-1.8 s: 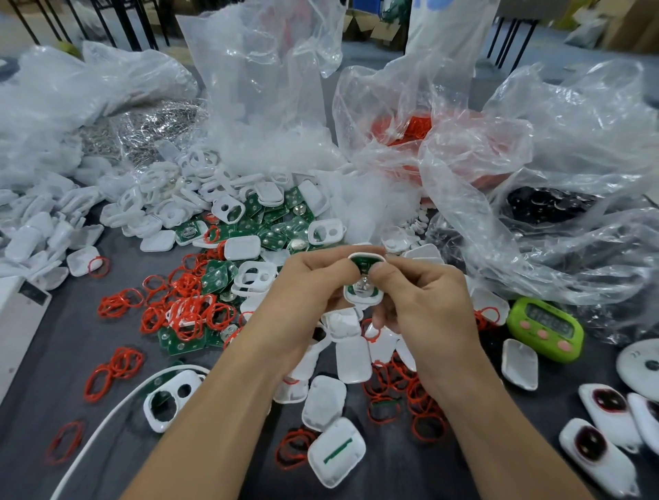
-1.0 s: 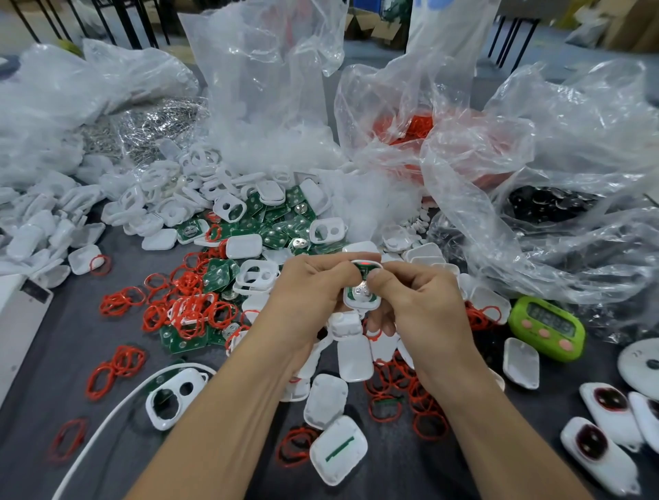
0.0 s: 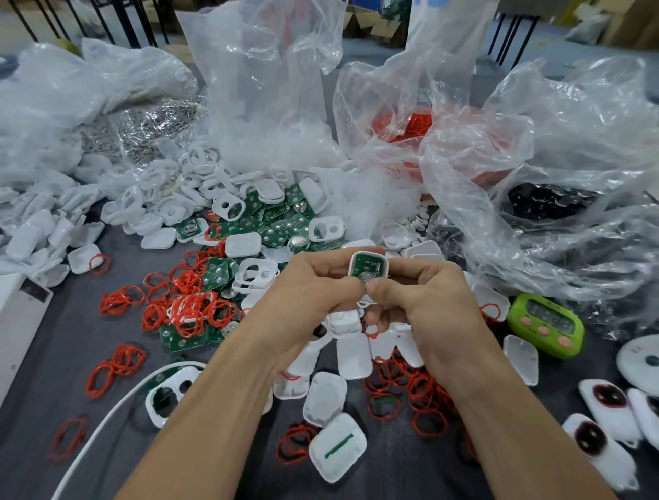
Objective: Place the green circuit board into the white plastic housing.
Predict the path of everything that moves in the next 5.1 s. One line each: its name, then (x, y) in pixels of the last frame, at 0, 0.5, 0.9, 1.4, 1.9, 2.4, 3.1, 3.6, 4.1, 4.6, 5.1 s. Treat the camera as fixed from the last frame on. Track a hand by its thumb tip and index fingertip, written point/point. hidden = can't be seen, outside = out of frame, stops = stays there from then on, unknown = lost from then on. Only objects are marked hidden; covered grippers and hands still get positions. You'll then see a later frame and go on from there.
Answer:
white plastic housing: (368, 276) (368, 278) (368, 280) (364, 278) (362, 283) (366, 280) (362, 277) (339, 267) (340, 270) (349, 270) (350, 271)
green circuit board: (368, 270) (368, 272) (368, 272) (366, 270) (365, 276) (366, 274) (362, 270) (340, 263) (342, 265) (350, 267) (351, 267)
white plastic back cover: hidden hidden hidden hidden hidden hidden hidden (401, 281) (407, 256) (404, 238) (395, 244)
left hand: (365, 294)/(385, 258) (355, 293)/(384, 262) (362, 290)/(385, 260) (366, 273)/(382, 257) (366, 264)/(379, 256) (361, 265)/(380, 258) (362, 266)/(385, 258) (338, 259)/(358, 247) (342, 265)/(360, 252) (346, 278)/(364, 251) (352, 282)/(368, 252)
right hand: (365, 285)/(359, 276) (366, 288)/(359, 276) (367, 286)/(358, 275) (363, 283)/(353, 274) (360, 290)/(353, 279) (374, 263)/(354, 267) (375, 260)/(369, 272) (434, 272)/(425, 244) (403, 266)/(411, 240) (428, 236)/(384, 240) (411, 249)/(390, 231)

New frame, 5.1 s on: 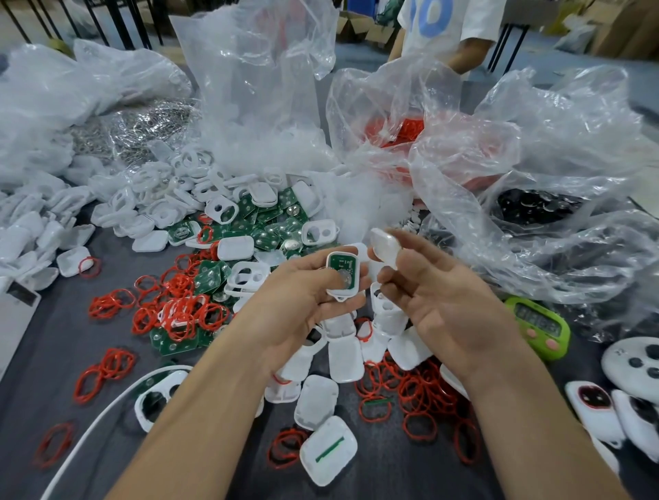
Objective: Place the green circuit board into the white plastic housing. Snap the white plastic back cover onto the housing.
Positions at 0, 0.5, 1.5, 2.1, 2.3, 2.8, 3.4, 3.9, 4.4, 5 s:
white plastic housing: (342, 274) (343, 280) (354, 276) (350, 275) (349, 275) (347, 276) (352, 277) (355, 276) (363, 285) (355, 281)
white plastic back cover: (385, 247) (356, 268) (358, 270) (352, 270) (350, 270) (349, 270) (353, 271) (356, 270) (363, 282) (355, 278)
left hand: (343, 285)/(360, 256) (346, 260)/(375, 261) (350, 258)/(369, 248) (357, 273)/(367, 254) (354, 272)/(367, 253) (348, 268)/(368, 253) (363, 272)/(380, 259) (362, 261)/(380, 255) (374, 305)/(375, 245) (361, 304)/(365, 248)
right hand: (401, 253)/(381, 235) (357, 285)/(361, 247) (350, 289)/(359, 250) (350, 294)/(360, 255) (348, 295)/(360, 254) (359, 265)/(352, 247) (364, 265)/(362, 254) (368, 262)/(346, 273) (377, 264)/(368, 264) (368, 284)/(358, 273)

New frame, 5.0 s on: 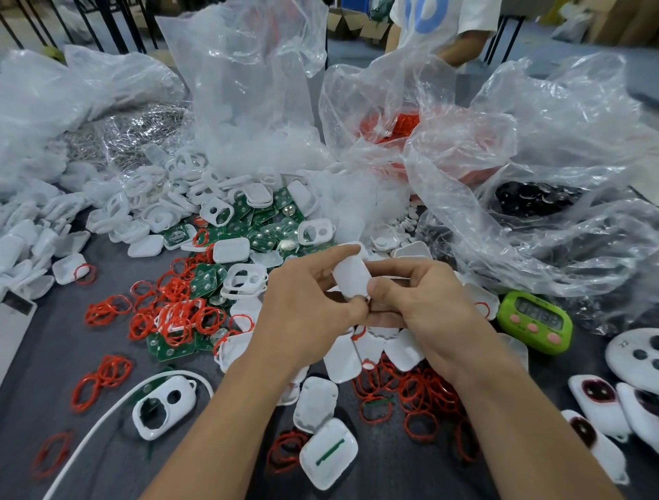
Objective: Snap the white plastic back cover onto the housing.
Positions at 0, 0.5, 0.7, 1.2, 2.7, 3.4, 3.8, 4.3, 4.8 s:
white plastic housing: (352, 280) (351, 284) (351, 283) (355, 277) (358, 275) (354, 264) (347, 261) (358, 277) (366, 270)
green circuit board: hidden hidden hidden hidden hidden (349, 254) (347, 256) (361, 272) (369, 265)
white plastic back cover: (352, 277) (352, 281) (351, 280) (354, 274) (362, 272) (372, 269) (391, 268) hidden hidden
left hand: (358, 304)/(361, 246) (353, 273)/(358, 258) (354, 275)/(358, 259) (354, 265)/(353, 246) (348, 273)/(356, 247) (352, 271)/(367, 246) (338, 265)/(351, 242) (347, 277)/(363, 256) (360, 280)/(383, 250)
right hand: (366, 282)/(355, 272) (370, 279)/(357, 262) (365, 276)/(357, 258) (374, 272)/(364, 259) (371, 271)/(363, 258) (374, 273)/(381, 269) (394, 294)/(386, 276) (362, 285)/(361, 250) (369, 274)/(367, 240)

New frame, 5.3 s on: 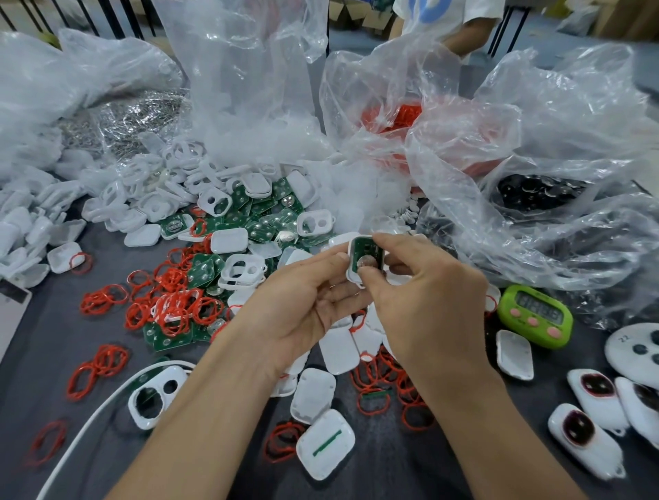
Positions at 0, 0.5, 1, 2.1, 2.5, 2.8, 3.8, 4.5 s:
white plastic housing: (361, 264) (363, 267) (364, 266) (370, 276) (370, 277) (361, 277) stops
green circuit board: (364, 256) (366, 261) (374, 259) (371, 273) (370, 273) (362, 273) stops
left hand: (354, 261)/(373, 248) (354, 264)/(379, 247) (355, 262)/(378, 250) (361, 266)/(384, 263) (360, 272)/(383, 263) (368, 282)/(383, 266) (365, 280)/(383, 261) (362, 277)/(379, 257)
right hand: (366, 263)/(373, 235) (363, 274)/(366, 238) (385, 259)/(391, 251) (383, 256)/(380, 253) (376, 258)/(380, 256) (370, 257)/(377, 259) (383, 260)/(376, 251) (390, 264)/(378, 247)

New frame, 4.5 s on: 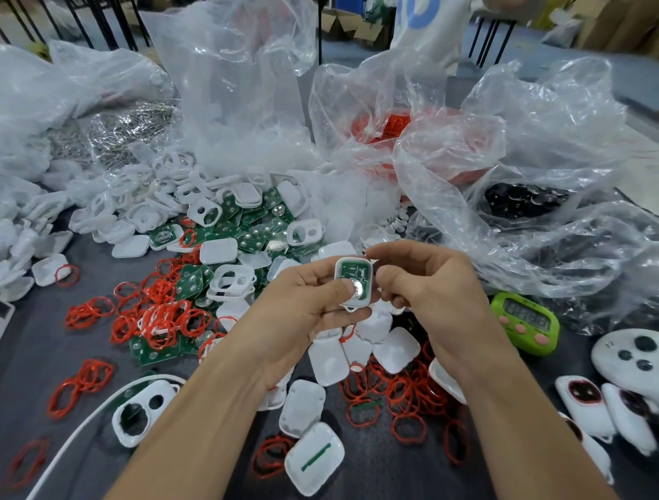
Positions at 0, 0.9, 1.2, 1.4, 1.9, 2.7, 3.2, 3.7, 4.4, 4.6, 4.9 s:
white plastic housing: (352, 283) (354, 293) (355, 290) (357, 291) (356, 290) (359, 300) (359, 301) (355, 293) (357, 289) (347, 287) (343, 288)
green circuit board: (353, 280) (354, 287) (356, 286) (358, 287) (357, 286) (359, 294) (359, 295) (356, 288) (357, 285) (348, 284) (343, 284)
left hand: (351, 287)/(367, 266) (358, 295)/(372, 273) (358, 292)/(373, 273) (362, 289)/(379, 273) (361, 288)/(379, 274) (359, 302)/(372, 285) (360, 304)/(374, 288) (356, 294)/(372, 278) (343, 276)/(369, 274) (340, 276)/(361, 272) (341, 286)/(357, 270)
right hand: (378, 273)/(367, 257) (367, 275)/(366, 273) (384, 265)/(373, 268) (384, 266)/(375, 265) (378, 267)/(376, 263) (362, 277)/(368, 280) (361, 282)/(364, 276) (373, 274)/(364, 275) (413, 256)/(408, 255) (420, 279)/(406, 260) (420, 297)/(390, 264)

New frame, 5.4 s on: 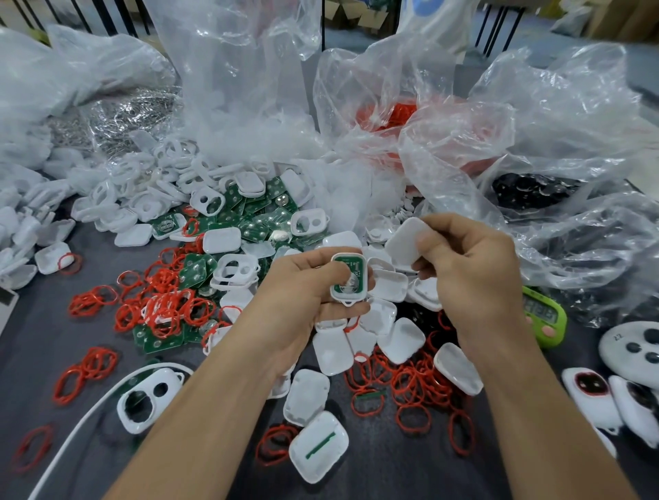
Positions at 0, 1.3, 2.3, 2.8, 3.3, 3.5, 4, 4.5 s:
white plastic housing: (348, 278) (357, 290) (359, 276) (359, 271) (360, 274) (358, 277) (359, 258) (355, 254)
white plastic back cover: (408, 242) (357, 282) (360, 271) (360, 266) (359, 270) (358, 273) (355, 253) hidden
left hand: (345, 277)/(362, 261) (349, 273)/(377, 265) (353, 261)/(376, 252) (359, 256)/(380, 243) (354, 256)/(361, 238) (352, 257)/(359, 241) (371, 250)/(378, 226) (373, 269)/(356, 216)
right hand: (420, 230)/(411, 228) (366, 261)/(358, 252) (364, 261)/(369, 247) (363, 257)/(361, 240) (359, 260)/(360, 244) (357, 261)/(359, 247) (366, 254)/(364, 241) (366, 256)/(358, 232)

